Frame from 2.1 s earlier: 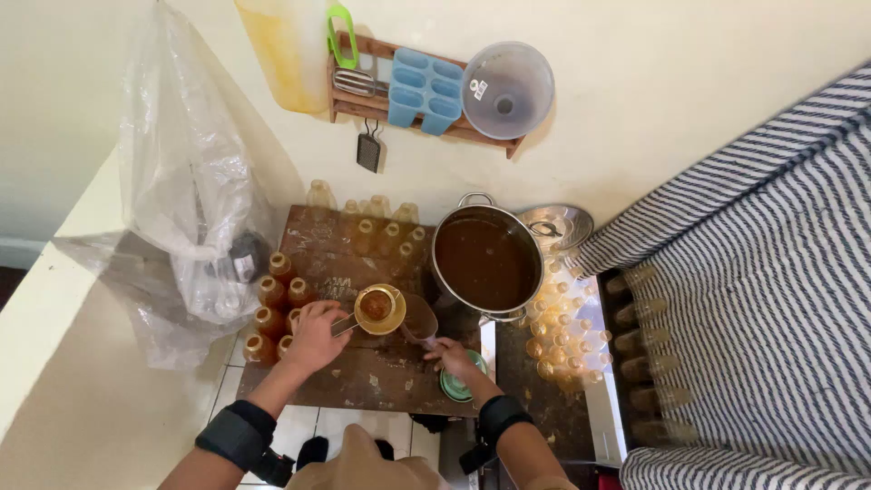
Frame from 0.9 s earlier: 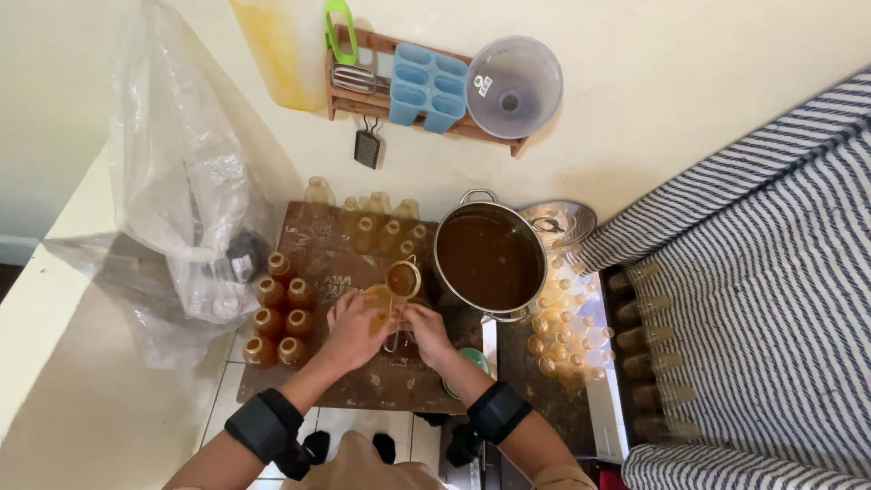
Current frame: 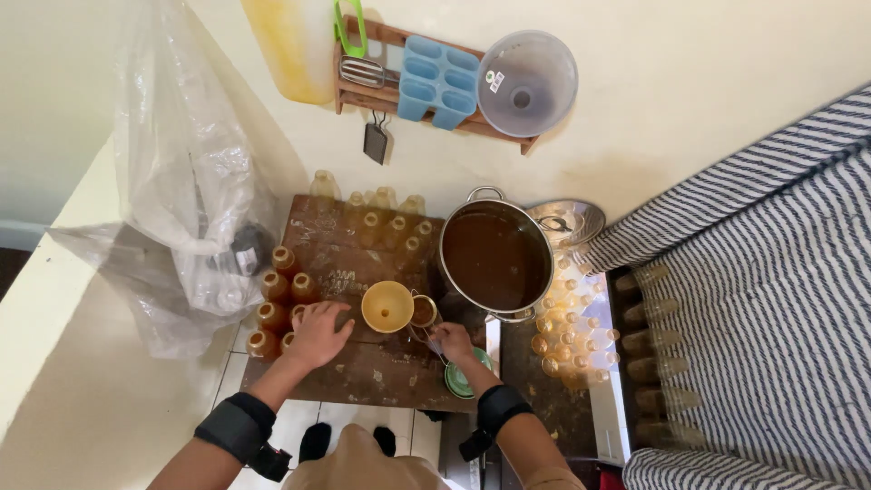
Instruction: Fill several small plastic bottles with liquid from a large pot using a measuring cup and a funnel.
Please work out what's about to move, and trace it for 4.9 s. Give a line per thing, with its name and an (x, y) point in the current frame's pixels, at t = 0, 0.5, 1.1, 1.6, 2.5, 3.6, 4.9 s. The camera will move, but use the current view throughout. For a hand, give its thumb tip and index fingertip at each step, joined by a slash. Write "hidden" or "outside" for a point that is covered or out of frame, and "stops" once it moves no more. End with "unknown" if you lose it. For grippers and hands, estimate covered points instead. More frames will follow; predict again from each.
yellow plastic funnel: (388, 306) (388, 306) (411, 302) (440, 325) (434, 310) stops
small plastic bottle: hidden hidden (380, 316) (380, 316) (378, 315) (324, 255) (308, 258)
left hand: (351, 324)/(346, 308) (352, 334)/(350, 300) (348, 339)/(348, 304) (343, 339)/(343, 308) (299, 323)/(299, 308) (287, 264)/(291, 243) (276, 254)/(290, 245)
right hand: (438, 328)/(434, 336) (421, 318)/(428, 294) (406, 328)/(425, 288) (434, 350)/(456, 306) (381, 325)/(390, 298) (327, 262)/(330, 248) (302, 260)/(320, 252)

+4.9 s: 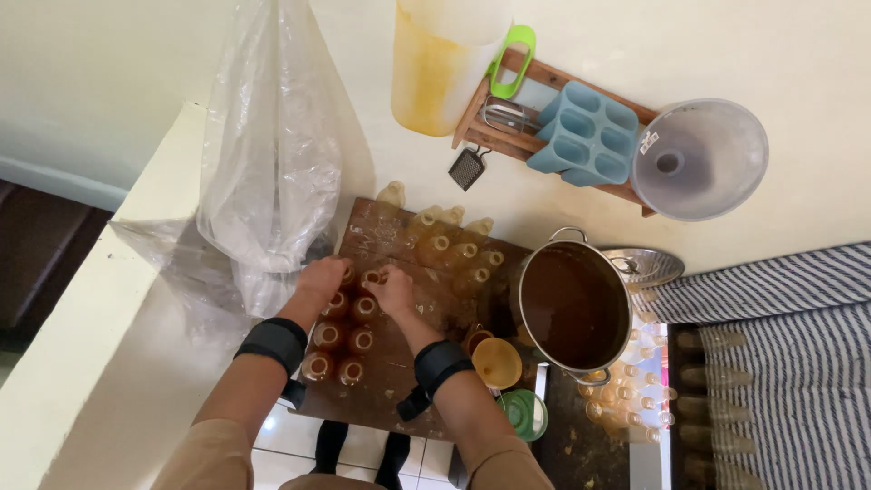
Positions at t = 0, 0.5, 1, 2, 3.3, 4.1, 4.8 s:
yellow plastic funnel: (497, 363) (497, 363) (497, 363) (491, 363) (487, 371) (469, 381) (469, 381)
small plastic bottle: (433, 250) (433, 250) (435, 246) (443, 350) hidden hidden hidden
left hand: (336, 272)/(349, 262) (348, 282)/(353, 258) (376, 278)/(378, 240) (443, 366)/(445, 332) (452, 388)/(444, 356) (439, 383)/(435, 350) (414, 418)/(419, 396)
right hand: (363, 283)/(380, 274) (369, 280)/(386, 271) (442, 263)/(445, 233) (473, 373)/(504, 339) (481, 406)/(509, 355) (491, 403)/(496, 388) (523, 411)/(518, 399)

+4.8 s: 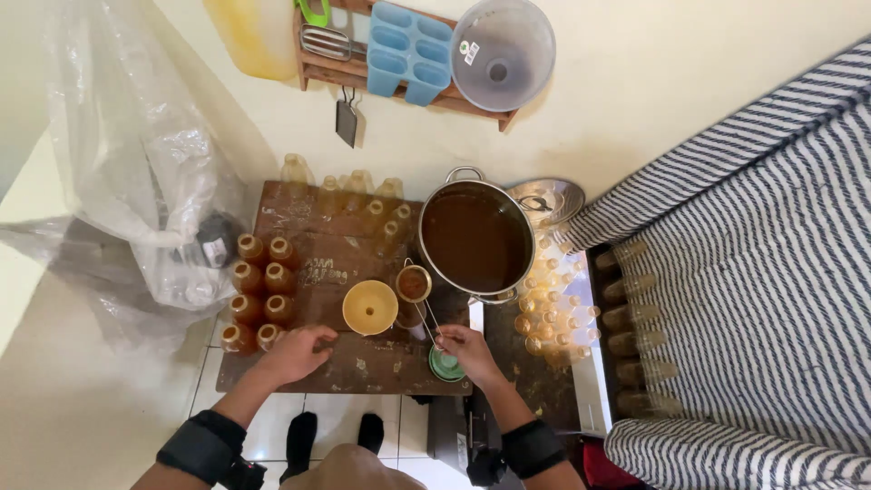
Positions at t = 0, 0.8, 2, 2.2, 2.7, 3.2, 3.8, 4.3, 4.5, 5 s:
small metal strainer: (412, 283) (360, 263) (357, 302) (359, 305) stops
clear plastic measuring cup: (408, 313) (406, 303) (421, 309) (440, 308) (484, 245) (481, 239) (447, 243) (477, 245) (490, 232) (477, 250)
left hand: (328, 355)/(333, 336) (365, 309)/(371, 304) (328, 338)/(330, 312) stops
right hand: (441, 337)/(438, 329) (411, 322)/(405, 320) (449, 328)/(444, 335) (475, 326)/(467, 332) (503, 270)/(501, 274) (470, 258)/(477, 254) (477, 258)/(470, 262) (518, 263)/(512, 269) (537, 256)/(530, 261) (512, 267)/(506, 274)

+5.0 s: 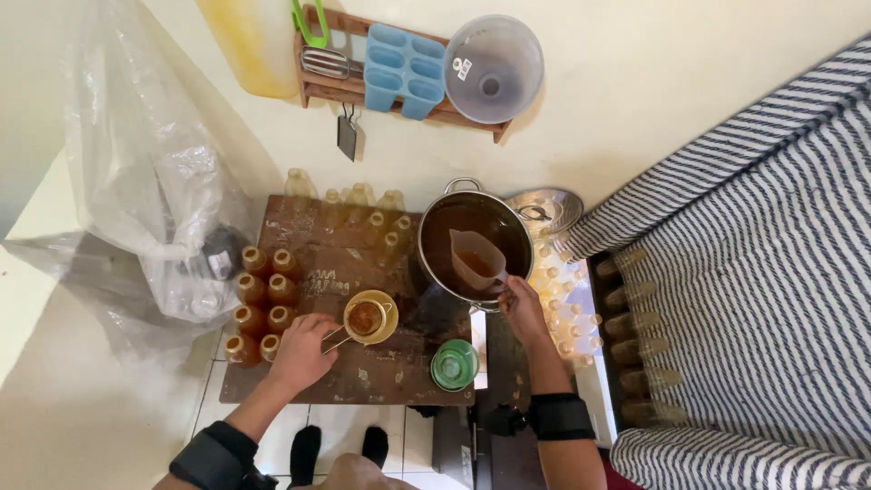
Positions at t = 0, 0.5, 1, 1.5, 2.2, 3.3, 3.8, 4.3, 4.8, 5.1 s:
clear plastic measuring cup: (478, 260) (459, 272) (414, 308) (411, 309) (405, 307) (403, 299) (411, 298) (486, 251) (485, 261) (451, 255)
right hand: (513, 276)/(506, 283) (505, 285)/(497, 296) (454, 305)/(452, 312) (443, 306)/(446, 305) (426, 308)/(436, 304) (402, 322)/(412, 316) (444, 300)/(448, 296) (495, 272)/(500, 273) (474, 278)/(481, 273) (470, 267)/(471, 272)

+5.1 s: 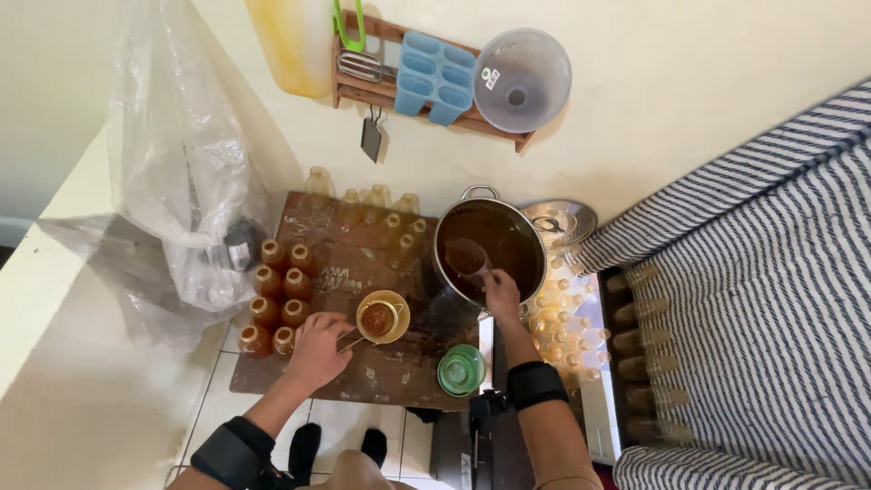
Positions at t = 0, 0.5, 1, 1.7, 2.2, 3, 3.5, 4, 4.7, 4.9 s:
clear plastic measuring cup: (467, 259) (493, 250) (500, 258) (499, 264) (501, 262) (522, 233) (511, 248) (438, 304) (424, 311) (423, 309)
right hand: (485, 271)/(486, 277) (520, 268)/(512, 273) (525, 272)/(523, 275) (525, 274)/(524, 276) (530, 274)/(522, 282) (559, 267)/(550, 272) (547, 275)/(541, 282) (483, 308)/(477, 317) (454, 311)/(459, 312) (453, 310)/(459, 309)

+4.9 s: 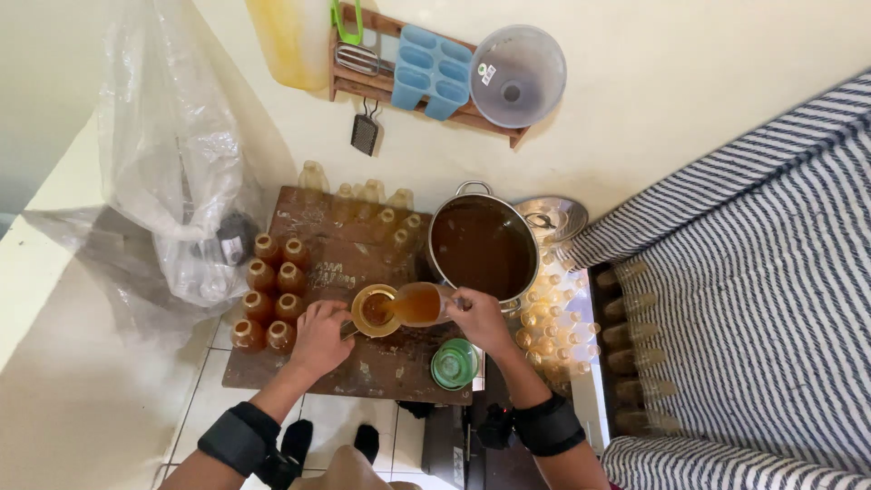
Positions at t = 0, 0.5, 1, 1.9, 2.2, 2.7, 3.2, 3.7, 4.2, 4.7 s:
clear plastic measuring cup: (419, 304) (420, 303) (420, 303) (423, 297) (429, 296) (433, 292) (429, 300) (416, 312) (418, 318) (421, 321)
right hand: (449, 305)/(454, 304) (447, 304)/(456, 304) (444, 306)/(456, 304) (459, 297)/(460, 301) (470, 295)/(463, 301) (477, 297)/(475, 307) (464, 313)/(457, 323) (441, 325)/(431, 331) (439, 333)/(438, 331) (443, 340)/(442, 341)

